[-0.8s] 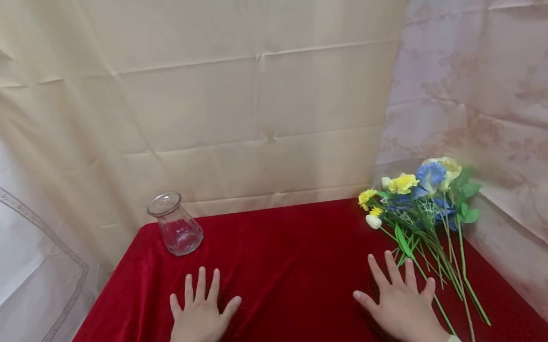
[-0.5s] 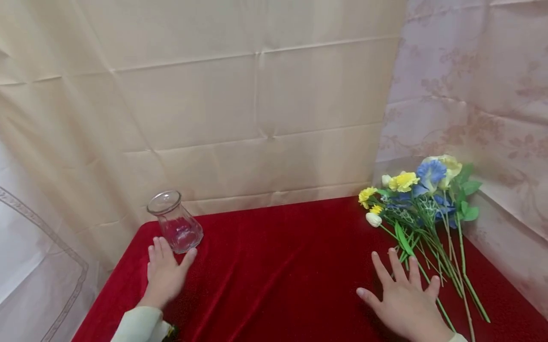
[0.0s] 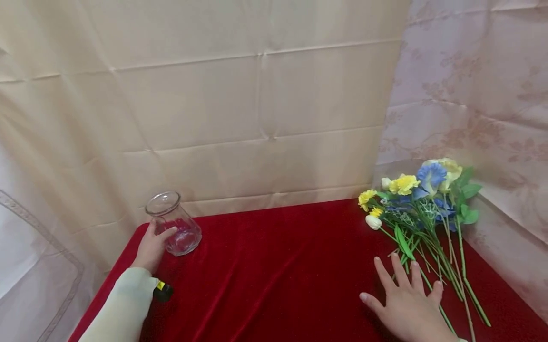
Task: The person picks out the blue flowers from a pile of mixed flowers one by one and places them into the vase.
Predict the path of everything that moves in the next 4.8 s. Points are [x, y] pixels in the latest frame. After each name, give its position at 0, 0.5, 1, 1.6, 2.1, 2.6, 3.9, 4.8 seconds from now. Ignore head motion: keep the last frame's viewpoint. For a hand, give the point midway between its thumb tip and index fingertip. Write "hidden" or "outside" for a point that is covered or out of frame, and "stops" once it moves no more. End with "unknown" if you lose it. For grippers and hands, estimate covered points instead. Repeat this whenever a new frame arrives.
clear glass vase: [176, 225] [176, 230] [176, 237] [178, 240] [214, 255] [253, 276] [259, 283] [258, 284]
left hand: [164, 220] [167, 225] [174, 229] [177, 236] [213, 247] [253, 270] [260, 282] [260, 281]

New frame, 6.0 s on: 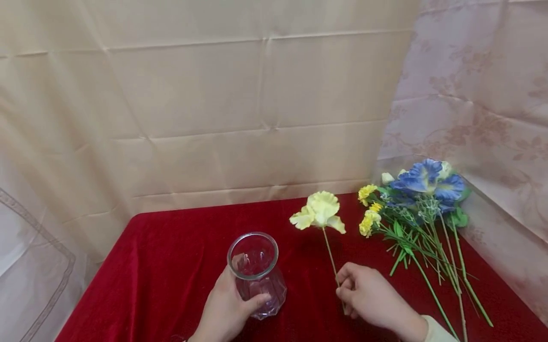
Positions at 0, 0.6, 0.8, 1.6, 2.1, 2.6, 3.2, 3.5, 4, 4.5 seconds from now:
pale yellow iris: [319, 211] [289, 247] [286, 248] [289, 252] stops
blue iris: [429, 182] [429, 182] [429, 182] [429, 182] [463, 167] [500, 151] [384, 128] [289, 151] [212, 193] [137, 158]
left hand: [261, 274] [256, 270] [256, 271] [257, 273] [257, 273] [257, 272] [219, 261] [230, 261] [264, 260] [218, 223]
right hand: [337, 289] [295, 315] [291, 312] [401, 242] unknown

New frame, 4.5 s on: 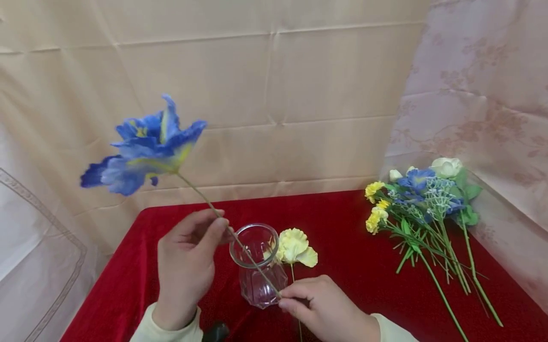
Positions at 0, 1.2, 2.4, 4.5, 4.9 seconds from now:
blue iris: [147, 152] [188, 163] [195, 163] stops
yellow carnation sprig: [376, 219] [376, 219] [376, 219] [393, 193] [373, 177]
left hand: [225, 217] [230, 215] [259, 250] stops
right hand: [277, 306] [266, 266] [267, 267] [449, 262] [391, 261]

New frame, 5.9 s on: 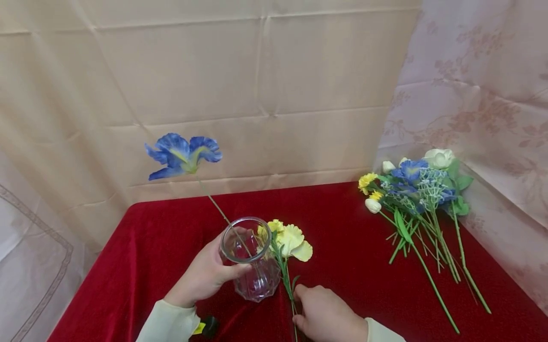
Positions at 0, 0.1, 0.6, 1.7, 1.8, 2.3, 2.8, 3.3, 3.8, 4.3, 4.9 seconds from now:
white tulip: [372, 205] [372, 205] [372, 205] [370, 204] [365, 205] [307, 202] [279, 220] [287, 220] stops
right hand: [296, 314] [295, 311] [309, 289] [416, 279] [406, 277] [343, 283] [299, 304] [305, 303] [384, 261] [441, 267] [450, 258]

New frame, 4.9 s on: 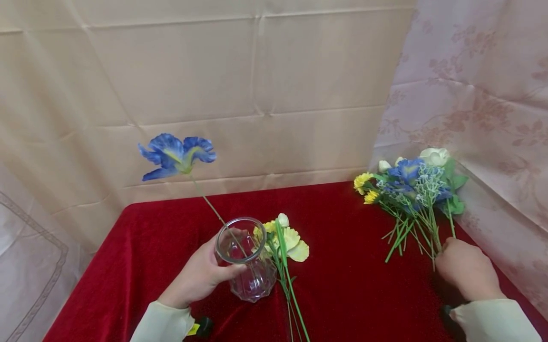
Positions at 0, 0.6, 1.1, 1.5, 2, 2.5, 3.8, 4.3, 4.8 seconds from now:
pale green baby's breath sprig: [429, 184] [436, 169] [423, 158] [306, 212] [291, 241] [292, 247] stops
white rose with leaves: [434, 157] [434, 157] [434, 157] [434, 157] [434, 157] [434, 157] hidden [433, 108] [326, 132]
right hand: [445, 257] [462, 246] [432, 238] [343, 292] [303, 308] [300, 324] unknown

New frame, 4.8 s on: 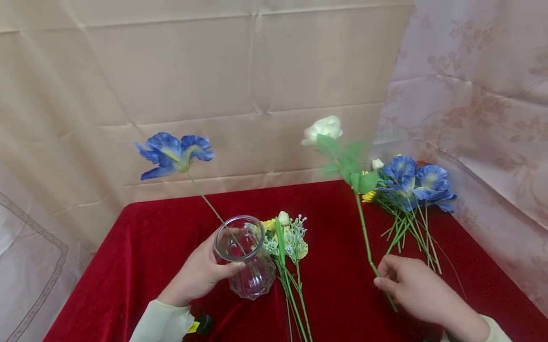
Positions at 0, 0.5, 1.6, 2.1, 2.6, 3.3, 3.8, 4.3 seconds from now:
white rose with leaves: [323, 130] [265, 197] [273, 202] stops
yellow carnation with dark stem: [358, 181] [358, 181] [358, 181] [358, 181] [359, 180] [359, 178] [313, 184] [252, 210]
right hand: [378, 282] [331, 330] [325, 299] [436, 255] unknown

